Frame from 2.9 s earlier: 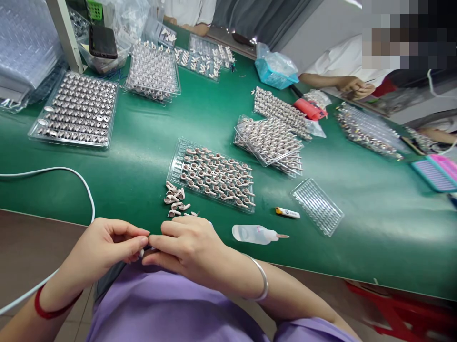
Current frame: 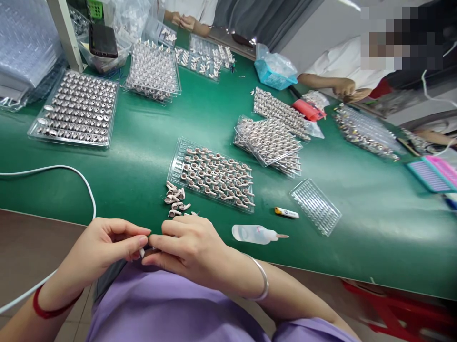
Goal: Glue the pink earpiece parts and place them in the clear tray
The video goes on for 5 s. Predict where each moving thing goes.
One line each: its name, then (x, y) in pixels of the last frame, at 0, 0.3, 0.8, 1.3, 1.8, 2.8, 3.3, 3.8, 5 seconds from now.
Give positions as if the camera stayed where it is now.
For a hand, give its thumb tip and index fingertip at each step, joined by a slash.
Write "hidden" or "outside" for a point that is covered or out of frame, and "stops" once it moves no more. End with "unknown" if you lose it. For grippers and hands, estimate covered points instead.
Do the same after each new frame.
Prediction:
light blue utility knife: hidden hidden hidden hidden hidden (214, 223) (164, 159) (134, 120) (140, 104)
pink earpiece shell: (141, 252) (142, 251) (143, 252) (143, 251) (144, 252) (143, 252) (138, 232) (116, 194) (202, 130)
left hand: (148, 241)/(150, 239) (148, 241)/(150, 238) (148, 242)/(150, 238) (148, 241)/(150, 238) (149, 240)/(151, 238) (150, 242)/(151, 243) (140, 225)/(139, 222) (110, 196)/(107, 194) (203, 131)/(195, 130)
right hand: (143, 262)/(156, 251) (144, 261)/(156, 248) (145, 261)/(158, 249) (146, 260)/(157, 249) (146, 261)/(158, 249) (145, 260)/(163, 249) (148, 244)/(151, 233) (130, 109)/(122, 105) (265, 297)/(263, 300)

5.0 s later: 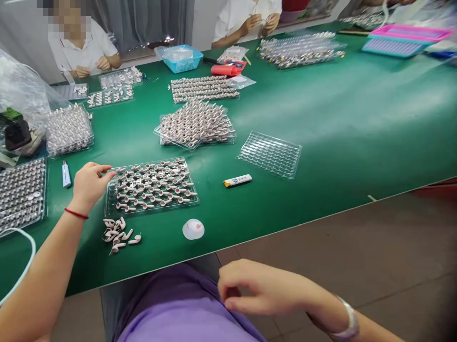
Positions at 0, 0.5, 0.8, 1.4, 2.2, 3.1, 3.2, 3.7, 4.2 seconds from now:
clear glue bottle with needle tip: (193, 229) (194, 230) (170, 229) (165, 260) (165, 268) (165, 278) stops
pink earpiece shell: (116, 171) (126, 174) stops
pink earpiece shell: hidden (133, 234) (147, 252) (148, 272) (128, 272) stops
left hand: (116, 173)/(114, 173) (141, 242)/(138, 241) (144, 268)/(154, 260) (149, 273)/(156, 288) (127, 277)/(130, 275) stops
right hand: (230, 303)/(230, 307) (189, 241)/(186, 223) (158, 249)/(159, 229) (149, 282)/(150, 256) (158, 286)/(160, 254) (160, 292)/(156, 258) (160, 293)/(155, 258) (161, 287)/(156, 258) (160, 289)/(156, 259)

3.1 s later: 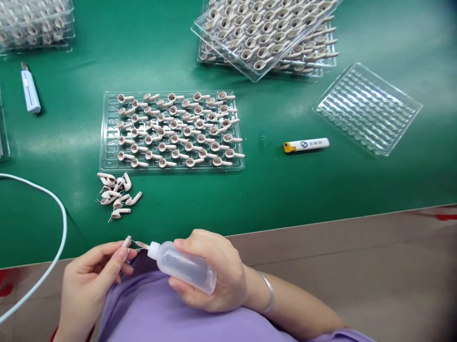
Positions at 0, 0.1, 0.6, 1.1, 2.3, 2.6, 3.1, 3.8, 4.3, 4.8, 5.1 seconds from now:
clear glue bottle with needle tip: (184, 266) (184, 265) (184, 266) (184, 266) (169, 281) (167, 281) (165, 280) (222, 189) (210, 184) (211, 186) (215, 187)
pink earpiece shell: (127, 243) (127, 243) (128, 242) (127, 243) (153, 255) (153, 253) (153, 253) (148, 229) (101, 97) (107, 98) (103, 100)
left hand: (127, 252)/(127, 246) (127, 251)/(127, 246) (127, 250)/(128, 247) (128, 250)/(129, 246) (158, 256)/(157, 255) (159, 255)/(158, 254) (161, 256)/(158, 256) (157, 240)/(149, 228) (98, 102)/(99, 98) (101, 101)/(106, 105) (99, 106)/(97, 102)
right hand: (175, 282)/(176, 245) (174, 282)/(175, 245) (177, 278)/(175, 244) (176, 280)/(174, 245) (169, 262)/(162, 266) (166, 261)/(161, 266) (166, 259)/(160, 263) (212, 195)/(217, 183) (209, 185)/(209, 172) (208, 187)/(209, 174) (209, 189)/(214, 177)

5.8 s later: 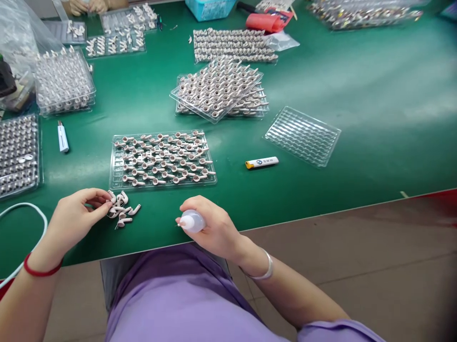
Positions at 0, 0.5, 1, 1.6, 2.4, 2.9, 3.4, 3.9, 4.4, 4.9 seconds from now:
clear glue bottle with needle tip: (192, 221) (192, 224) (192, 219) (168, 243) (170, 251) (170, 251) (170, 252) (167, 256) (159, 274) (157, 274)
pink earpiece shell: (113, 198) (100, 203) (92, 210) (96, 208) stops
pink earpiece shell: hidden hidden (84, 211) (128, 244) (130, 242) (130, 242) (130, 242) (134, 262) (145, 255) (145, 253)
left hand: (112, 203)/(110, 202) (97, 206)/(97, 205) (85, 211)/(87, 209) (125, 254)/(131, 242) (126, 254)/(131, 242) (127, 252)/(130, 243) (127, 253)/(130, 244) (135, 271)/(137, 259) (150, 259)/(156, 263) (151, 256)/(155, 260)
right hand: (180, 221)/(182, 215) (178, 223)/(181, 217) (179, 225)/(183, 210) (165, 257)/(162, 228) (166, 264)/(159, 238) (166, 262)/(162, 240) (166, 262)/(160, 239) (167, 267)/(158, 237) (162, 259)/(154, 258) (162, 258)/(156, 259)

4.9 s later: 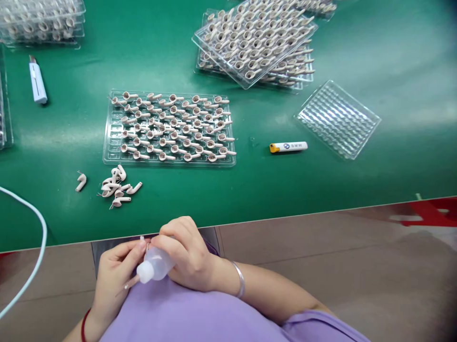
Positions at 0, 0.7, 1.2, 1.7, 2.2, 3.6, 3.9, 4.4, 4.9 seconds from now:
clear glue bottle with needle tip: (156, 264) (192, 230) (208, 212) (207, 210) (206, 209) (173, 224) (178, 225) (180, 238) (183, 239)
pink earpiece shell: (142, 240) (142, 249) (140, 201) (115, 102) (117, 111) stops
pink earpiece shell: hidden hidden hidden hidden (115, 170) (145, 232) (141, 239) (150, 260) (152, 260)
left hand: (147, 241)/(150, 243) (143, 255)/(143, 253) (139, 203)/(139, 203) (109, 109)/(114, 112) (111, 169)/(110, 171) (132, 242)/(144, 232) (128, 247)/(138, 239) (139, 263)/(150, 257) (142, 264)/(153, 258)
right hand: (161, 246)/(154, 247) (171, 240)/(180, 220) (185, 217)/(198, 204) (186, 215)/(199, 203) (183, 215)/(197, 202) (156, 249)/(164, 212) (163, 248)/(169, 208) (161, 273)/(165, 227) (163, 273)/(165, 229)

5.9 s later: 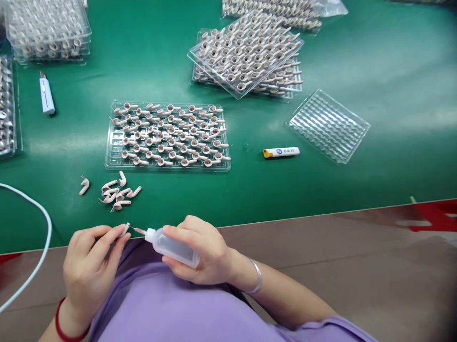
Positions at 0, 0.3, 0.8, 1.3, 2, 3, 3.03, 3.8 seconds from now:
clear glue bottle with needle tip: (173, 246) (172, 246) (172, 246) (172, 246) (162, 271) (159, 266) stops
pink earpiece shell: (126, 229) (126, 229) (126, 229) (126, 229) (142, 251) (147, 242) stops
left hand: (121, 236)/(123, 227) (122, 236)/(124, 227) (122, 236)/(126, 227) (122, 236)/(126, 227) (147, 257)/(149, 260) (152, 244)/(153, 251) stops
right hand: (169, 259)/(163, 232) (168, 256)/(163, 232) (167, 257)/(161, 232) (167, 255)/(159, 231) (159, 253)/(156, 252) (163, 245)/(157, 248) stops

